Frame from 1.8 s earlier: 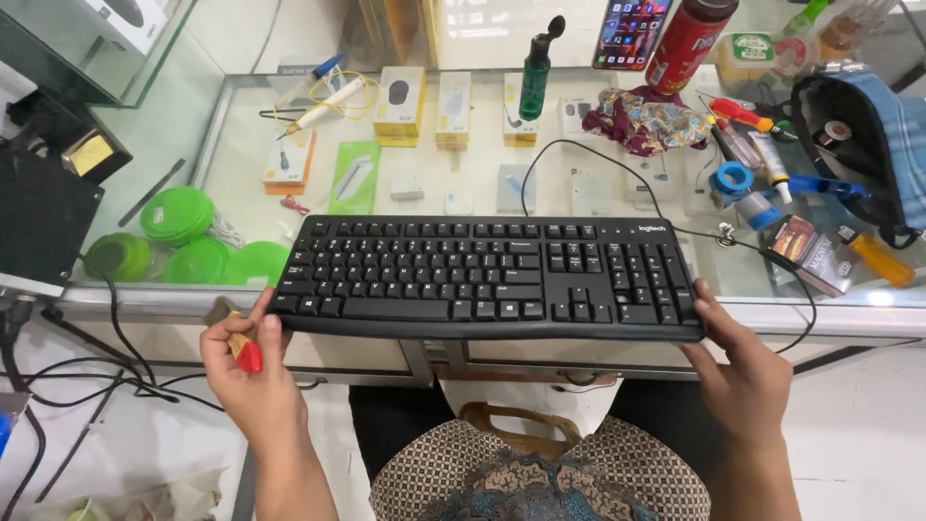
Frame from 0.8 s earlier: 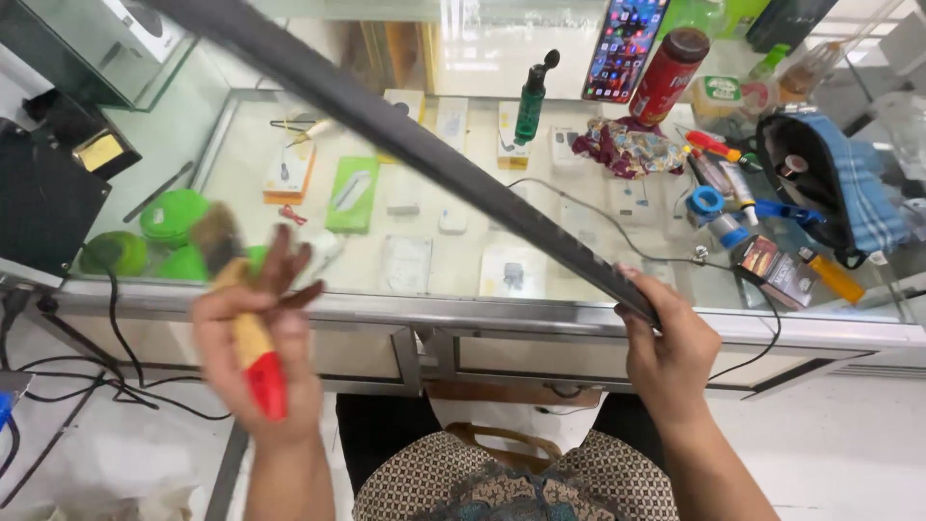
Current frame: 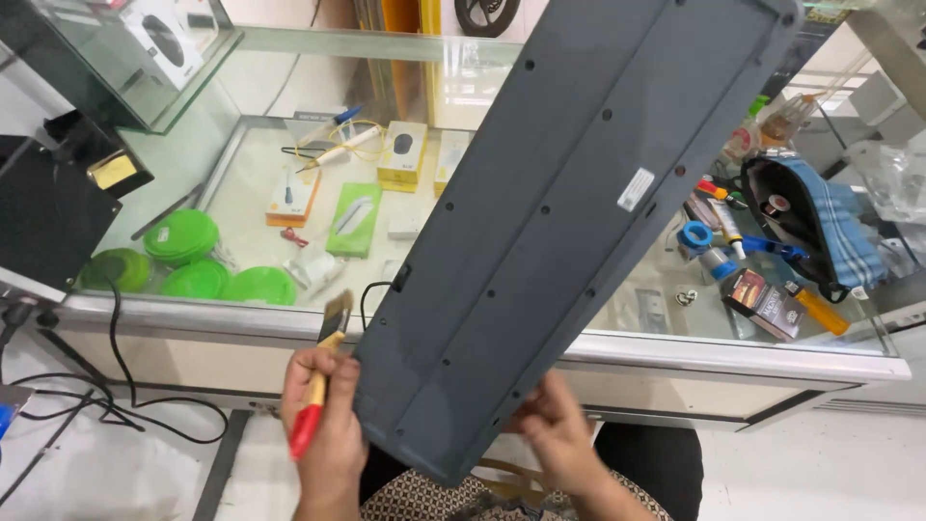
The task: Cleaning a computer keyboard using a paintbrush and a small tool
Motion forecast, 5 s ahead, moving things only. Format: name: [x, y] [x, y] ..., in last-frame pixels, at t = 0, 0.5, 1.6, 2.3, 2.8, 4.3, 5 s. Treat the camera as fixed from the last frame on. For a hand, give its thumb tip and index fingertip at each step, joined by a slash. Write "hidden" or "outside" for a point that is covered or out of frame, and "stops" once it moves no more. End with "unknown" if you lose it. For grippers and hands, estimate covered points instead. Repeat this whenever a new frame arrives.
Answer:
black computer keyboard: [557, 217] [488, 307] [501, 267] [491, 265] stops
paintbrush with red-tipped wooden handle: [320, 373] [297, 242] [366, 182] [320, 173] stops
small green bottle with black flip cap: [534, 139] [534, 139] [534, 139] [526, 137] [612, 277] [536, 221] [643, 242]
left hand: [351, 365]/[329, 372] [335, 264]/[309, 252] [394, 208]/[377, 193] [343, 173]/[337, 179] [344, 166]/[337, 172] stops
right hand: [526, 420]/[521, 358] [695, 316]/[653, 342] [642, 323]/[641, 366] [522, 131]/[529, 126] [621, 292]/[600, 259] [532, 239]/[519, 204] [638, 255]/[624, 223]

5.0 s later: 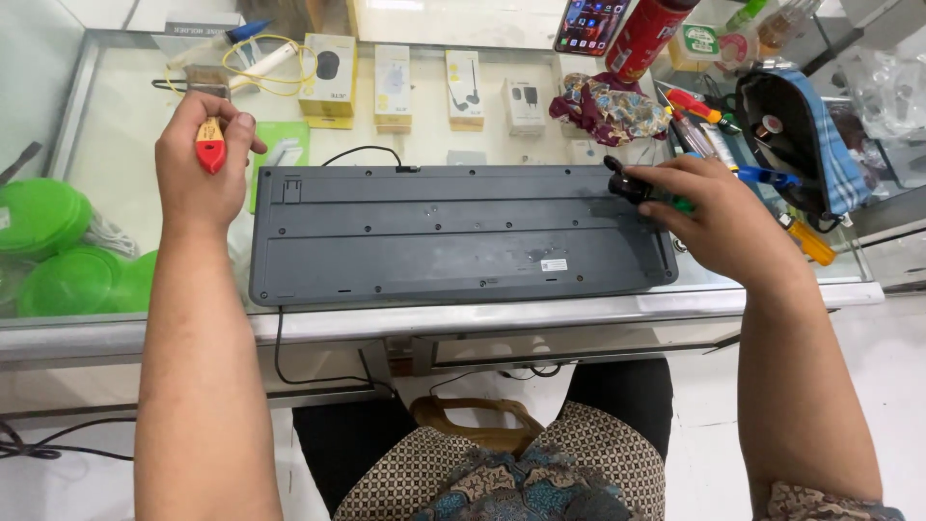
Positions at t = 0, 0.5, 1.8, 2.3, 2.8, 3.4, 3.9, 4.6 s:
paintbrush with red-tipped wooden handle: [208, 124] [204, 129] [206, 129] [208, 128] [207, 124] [179, 128] [253, 103] [598, 175]
small green bottle with black flip cap: [647, 191] [534, 179] [354, 254] [393, 208] [557, 66] [534, 74] stops
left hand: [243, 117]/[237, 123] [239, 118]/[234, 126] [240, 123]/[236, 133] [240, 122]/[238, 134] [239, 113]/[238, 125] [171, 94]/[188, 103] [270, 94]/[256, 70] [609, 191]/[576, 187]
right hand: [643, 209]/[625, 169] [532, 197]/[503, 159] [377, 256]/[331, 248] [378, 213]/[356, 124] [556, 53]/outside [576, 77]/outside [641, 149]/[636, 148] [636, 146]/[632, 140]

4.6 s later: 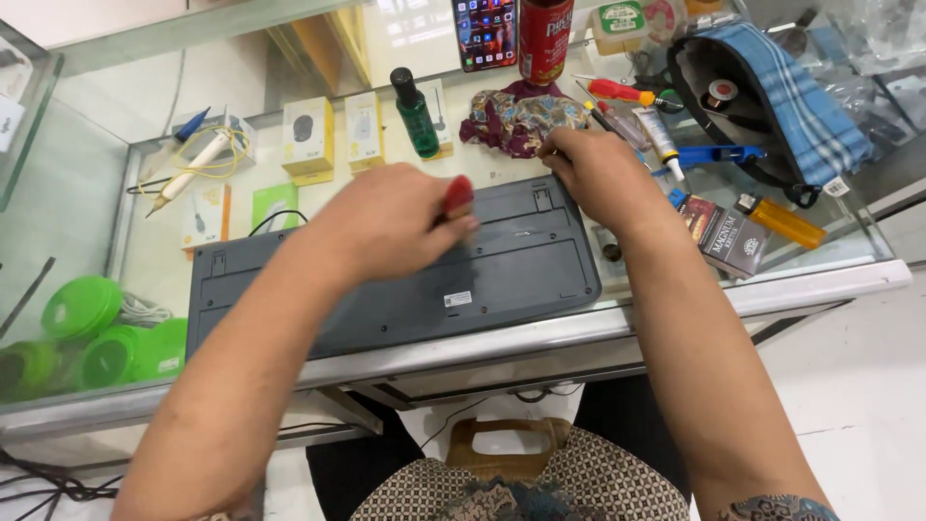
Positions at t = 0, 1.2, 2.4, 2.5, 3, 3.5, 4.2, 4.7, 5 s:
paintbrush with red-tipped wooden handle: [459, 211] [516, 240] [520, 248] [546, 255] [291, 259] [301, 222] [526, 155] [539, 149] [564, 173]
left hand: [468, 227]/[443, 227] [532, 243]/[545, 241] [528, 262]/[522, 276] [561, 259]/[561, 256] [293, 270]/[285, 264] [300, 211]/[303, 236] [544, 145]/[521, 179] [559, 136]/[531, 181] [583, 158]/[551, 199]
right hand: [548, 158]/[546, 153] [562, 160]/[565, 159] [564, 163]/[565, 164] [565, 162]/[568, 163] [561, 164]/[561, 174] [562, 165]/[564, 173] [587, 173]/[570, 154] [558, 330]/[605, 249] [556, 327]/[597, 264]

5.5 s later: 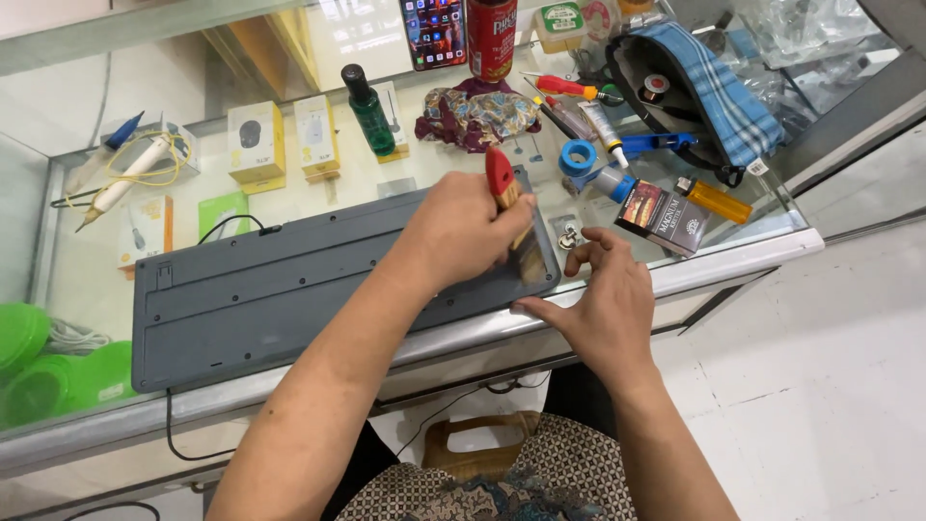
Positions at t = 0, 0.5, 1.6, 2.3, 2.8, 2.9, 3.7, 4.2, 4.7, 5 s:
paintbrush with red-tipped wooden handle: [514, 214] [527, 230] [461, 255] [398, 251] [441, 219] [464, 215] [430, 245] [348, 268] [134, 395] [494, 323]
left hand: [531, 197]/[505, 238] [541, 226]/[530, 255] [478, 253]/[473, 270] [418, 250]/[399, 275] [460, 218]/[437, 238] [489, 217]/[462, 236] [443, 250]/[407, 269] [364, 258]/[326, 288] [141, 370]/[152, 403] [508, 336]/[486, 329]
right hand: [523, 306]/[588, 235] [524, 307]/[587, 230] [545, 291]/[547, 252] [547, 291]/[549, 252] [545, 291]/[547, 252] [544, 291]/[546, 252] [544, 292]/[549, 253] [550, 289]/[550, 251] [552, 289]/[550, 249] [560, 283]/[557, 242]

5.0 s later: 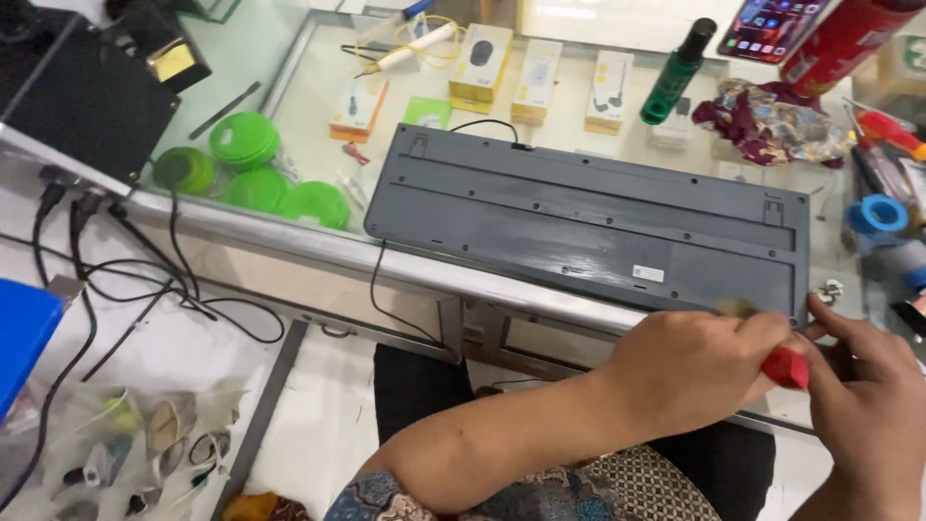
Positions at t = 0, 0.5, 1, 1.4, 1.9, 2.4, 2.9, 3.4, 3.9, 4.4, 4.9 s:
paintbrush with red-tipped wooden handle: [767, 347] [558, 283] [734, 386] [854, 303] [837, 254] [634, 190] [794, 194] [736, 164] [770, 148] [824, 152] [750, 139]
left hand: [773, 367]/[758, 349] [550, 275]/[558, 281] [753, 385]/[743, 324] [427, 91]/[403, 64] [444, 107]/[440, 124] [441, 108]/[434, 123] [443, 108]/[424, 130] [441, 107]/[415, 134] [442, 105]/[427, 129] [443, 104]/[430, 127] [450, 103]/[431, 127]
right hand: [794, 339]/[817, 297] [786, 339]/[807, 302] [714, 391]/[719, 356] [826, 285]/[828, 276] [799, 242]/[800, 244] [601, 186]/[608, 191] [750, 187]/[759, 193] [694, 167]/[705, 171] [735, 158]/[740, 169] [790, 163]/[810, 169] [719, 166]/[739, 152]

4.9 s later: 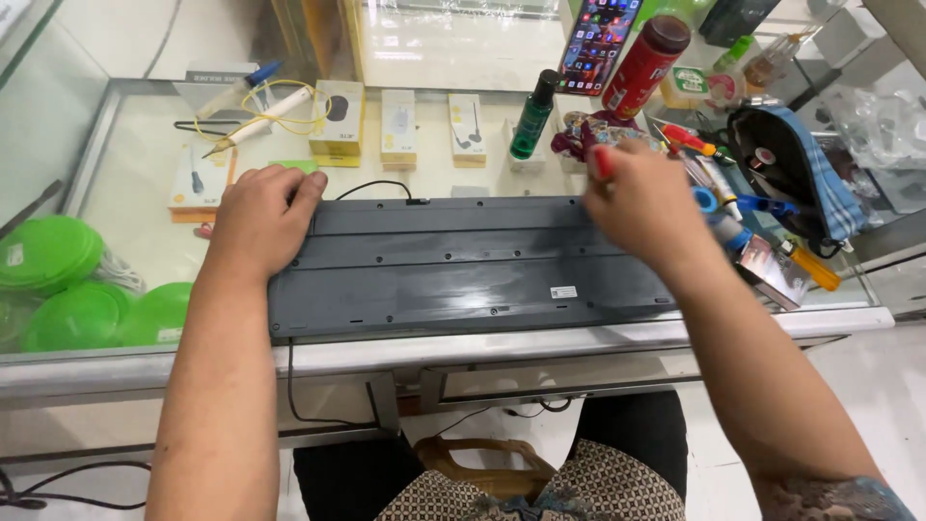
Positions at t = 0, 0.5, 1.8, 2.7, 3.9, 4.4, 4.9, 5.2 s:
paintbrush with red-tipped wooden handle: [599, 168] [649, 209] [590, 200] [333, 205] [500, 157] [501, 146] [608, 264] [589, 415]
left hand: [322, 177]/[305, 204] [321, 176]/[302, 206] [278, 164]/[291, 149] [280, 169]/[291, 168] [282, 173]/[291, 175] [284, 169]/[294, 173] [318, 189]/[328, 189] [566, 442]/[577, 388]
right hand: [583, 194]/[594, 180] [622, 233]/[618, 221] [575, 227]/[564, 235] [299, 220]/[297, 221] [475, 170]/[480, 169] [503, 170]/[513, 182] [575, 281]/[587, 257] [558, 448]/[587, 429]

